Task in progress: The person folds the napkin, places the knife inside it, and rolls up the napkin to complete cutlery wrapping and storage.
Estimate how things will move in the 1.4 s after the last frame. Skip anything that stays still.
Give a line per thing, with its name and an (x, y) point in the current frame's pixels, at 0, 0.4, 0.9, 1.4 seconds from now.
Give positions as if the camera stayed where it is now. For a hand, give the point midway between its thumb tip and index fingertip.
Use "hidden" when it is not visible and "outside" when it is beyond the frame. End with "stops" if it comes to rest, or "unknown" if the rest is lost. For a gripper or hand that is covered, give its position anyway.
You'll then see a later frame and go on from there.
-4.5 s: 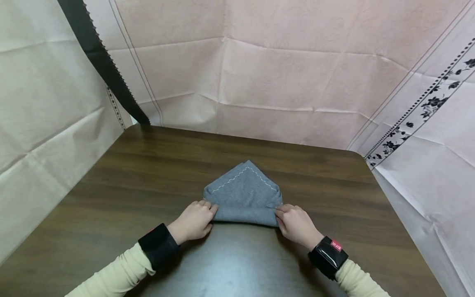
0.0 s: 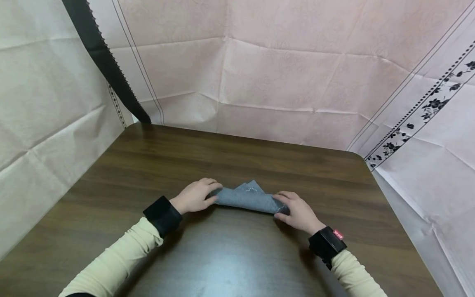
gray cloth napkin with white stitching: (249, 200) (248, 212) (249, 205) (246, 202)
left hand: (217, 192) (214, 204) (219, 196) (233, 203)
right hand: (273, 204) (271, 215) (272, 203) (253, 206)

